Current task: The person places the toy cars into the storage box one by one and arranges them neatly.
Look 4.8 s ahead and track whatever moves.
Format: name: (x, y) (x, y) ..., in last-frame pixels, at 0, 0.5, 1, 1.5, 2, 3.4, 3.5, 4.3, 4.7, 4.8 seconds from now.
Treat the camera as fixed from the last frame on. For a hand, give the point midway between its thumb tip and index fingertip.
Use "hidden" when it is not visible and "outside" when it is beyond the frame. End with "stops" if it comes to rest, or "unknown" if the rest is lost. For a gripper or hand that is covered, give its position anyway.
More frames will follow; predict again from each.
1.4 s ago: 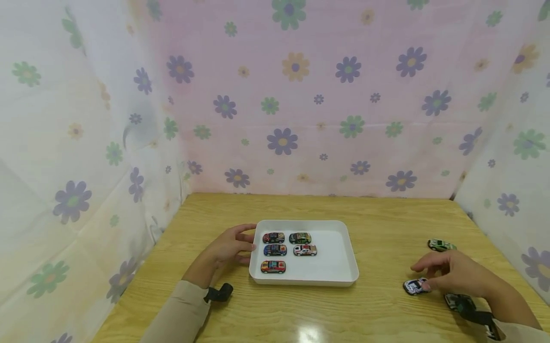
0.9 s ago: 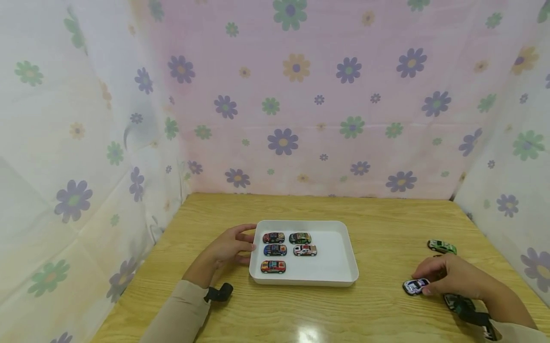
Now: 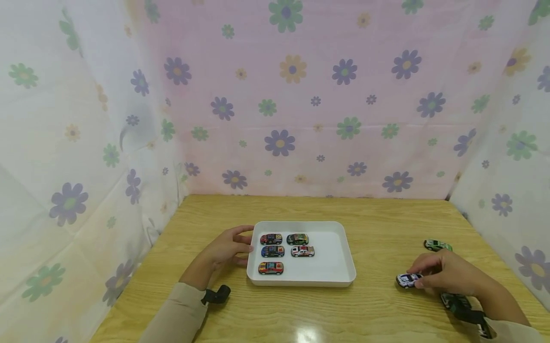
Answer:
white toy car with blue markings: (410, 280) (403, 269) (386, 260) (366, 255) (347, 253) (311, 246) (311, 246) (307, 252) (306, 257) (307, 259)
right hand: (408, 278) (403, 267) (385, 258) (363, 255) (345, 252) (307, 247) (307, 247) (303, 254) (302, 258) (303, 261)

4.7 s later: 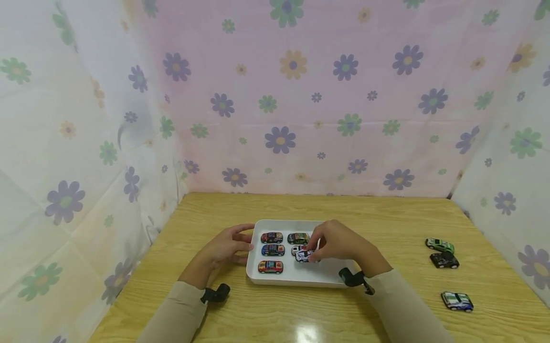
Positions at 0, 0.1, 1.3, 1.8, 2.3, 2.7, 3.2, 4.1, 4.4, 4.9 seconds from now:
white toy car with blue markings: (307, 255) (307, 258) (307, 267) stops
right hand: (303, 257) (303, 259) (304, 265) (304, 265) (305, 263) (306, 258) (328, 247) (393, 227) (407, 224) (428, 224)

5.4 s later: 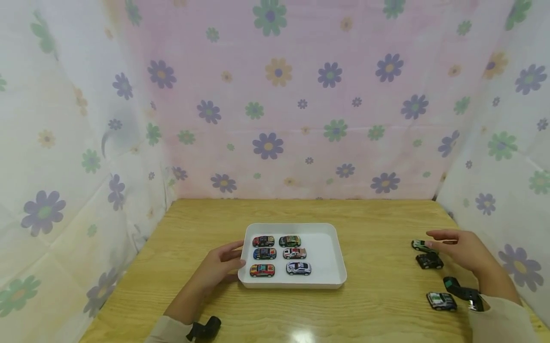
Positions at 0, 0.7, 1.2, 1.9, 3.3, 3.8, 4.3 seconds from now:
green toy car: (425, 246) (423, 245) (422, 245) (424, 242) (378, 224) (359, 223) (342, 223)
right hand: (420, 237) (424, 241) (423, 242) (425, 240) (375, 221) (358, 220) (342, 221)

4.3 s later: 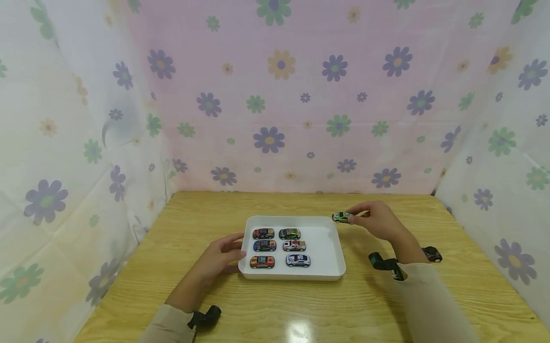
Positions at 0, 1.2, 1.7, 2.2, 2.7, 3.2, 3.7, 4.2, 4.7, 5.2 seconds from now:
green toy car: (343, 217) (318, 229) (316, 230) (317, 233) stops
right hand: (342, 216) (316, 227) (314, 228) (314, 230) (314, 231) (311, 228) (318, 226) (342, 227) (377, 229) (404, 226)

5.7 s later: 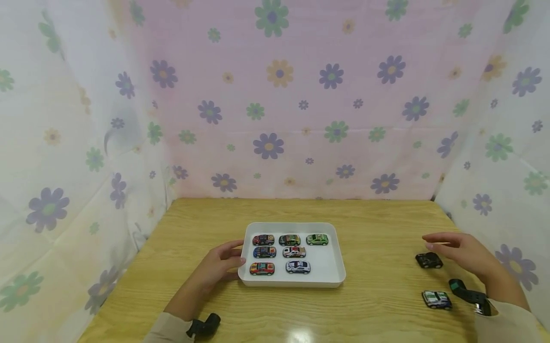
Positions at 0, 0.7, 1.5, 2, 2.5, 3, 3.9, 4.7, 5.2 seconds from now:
black toy car: (429, 260) (429, 260) (424, 259) (422, 260) (422, 260) (420, 258) (412, 251) (390, 242) (374, 237)
right hand: (419, 240) (424, 255) (424, 259) (420, 255) (420, 255) (418, 253) (409, 246) (387, 237) (372, 233)

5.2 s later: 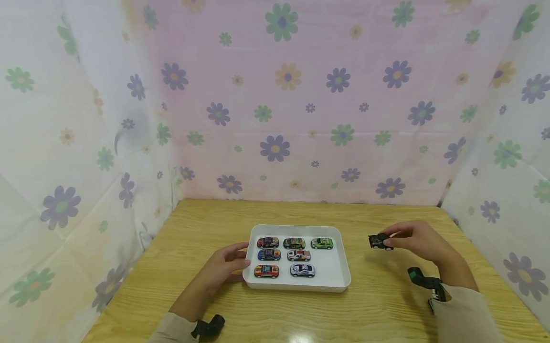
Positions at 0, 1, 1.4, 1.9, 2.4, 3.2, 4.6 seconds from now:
black toy car: (381, 241) (350, 238) (340, 235) (331, 239) (327, 246) (327, 254) (327, 255)
right hand: (377, 237) (347, 235) (337, 233) (328, 237) (324, 244) (323, 252) (324, 253)

